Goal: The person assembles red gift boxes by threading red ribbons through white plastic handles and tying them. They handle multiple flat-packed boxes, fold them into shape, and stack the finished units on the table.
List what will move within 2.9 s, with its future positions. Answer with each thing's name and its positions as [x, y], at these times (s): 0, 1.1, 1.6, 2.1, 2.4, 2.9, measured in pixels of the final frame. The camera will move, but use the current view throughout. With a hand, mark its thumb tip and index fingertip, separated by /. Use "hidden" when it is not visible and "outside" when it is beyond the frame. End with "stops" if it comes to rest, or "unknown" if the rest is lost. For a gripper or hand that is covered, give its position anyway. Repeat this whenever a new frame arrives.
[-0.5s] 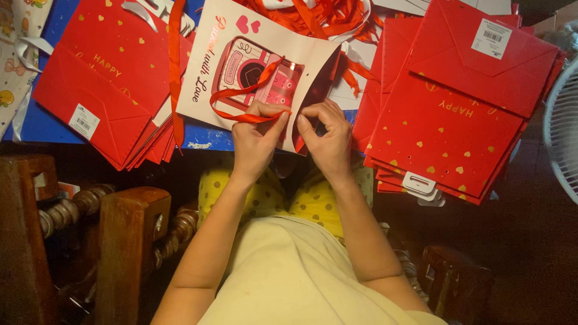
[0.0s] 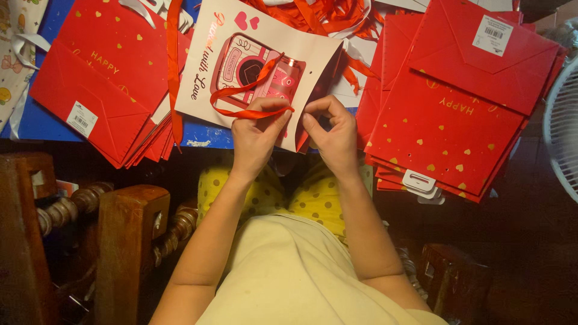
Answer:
white gift bag with pink camera print: [257, 74] [260, 72] [258, 73] [267, 81] [251, 85] [280, 64]
red ribbon: [219, 96] [212, 81] [202, 58] hidden hidden hidden
red ribbon: [173, 70] [173, 70] [149, 32] hidden hidden hidden
left hand: [286, 113]/[283, 104] [176, 89]/[162, 93] [177, 50]/[169, 51] outside [231, 46]/[228, 19] [293, 161]/[293, 107]
right hand: [303, 115]/[306, 111] [304, 120]/[310, 112] [303, 120]/[309, 114] [300, 111]/[311, 117] [294, 129]/[291, 131] [331, 125]/[336, 103]

